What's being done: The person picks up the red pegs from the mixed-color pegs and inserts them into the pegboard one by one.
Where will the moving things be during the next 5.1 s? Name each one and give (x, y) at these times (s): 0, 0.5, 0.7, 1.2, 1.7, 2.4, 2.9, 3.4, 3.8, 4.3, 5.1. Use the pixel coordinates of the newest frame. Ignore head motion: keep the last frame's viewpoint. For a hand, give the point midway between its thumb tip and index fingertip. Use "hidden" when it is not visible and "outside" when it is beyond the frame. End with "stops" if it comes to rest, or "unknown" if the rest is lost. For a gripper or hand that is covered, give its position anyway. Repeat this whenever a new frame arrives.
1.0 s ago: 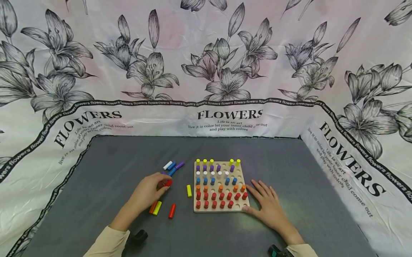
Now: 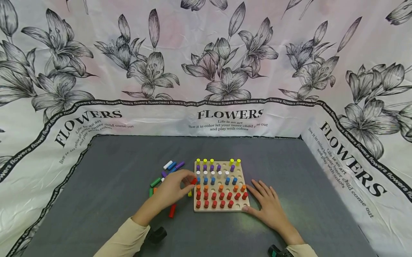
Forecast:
red peg: (194, 181) (210, 183) (217, 186) (229, 191) (238, 195) (242, 201) (241, 202) stops
left hand: (199, 182) (215, 184) (221, 187) (234, 192) (243, 196) (245, 200) (245, 203) (244, 202) (244, 204) (244, 203) (219, 189)

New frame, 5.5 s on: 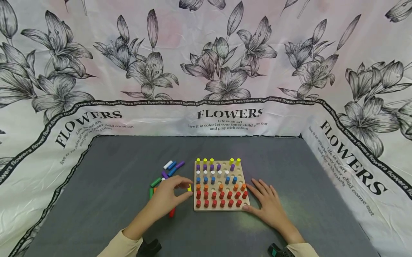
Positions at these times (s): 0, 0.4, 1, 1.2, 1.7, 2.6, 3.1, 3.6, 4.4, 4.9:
red peg: (172, 213) (172, 213) (172, 213) (174, 207) (174, 207) (174, 208) (179, 204) (195, 198) (221, 191) (234, 194)
left hand: (196, 189) (186, 196) (182, 204) (180, 205) (181, 207) (181, 209) (186, 204) (201, 199) (226, 192) (238, 195)

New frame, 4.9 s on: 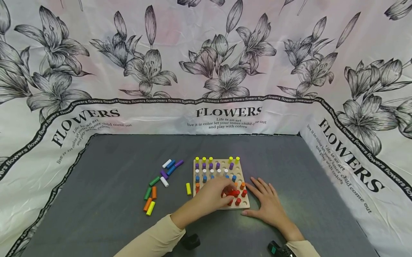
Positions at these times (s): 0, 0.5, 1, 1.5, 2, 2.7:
red peg: (234, 193) (242, 195) (245, 195) (247, 198) (248, 200) hidden
left hand: (237, 193) (245, 195) (249, 196) (251, 198) (252, 200) unknown

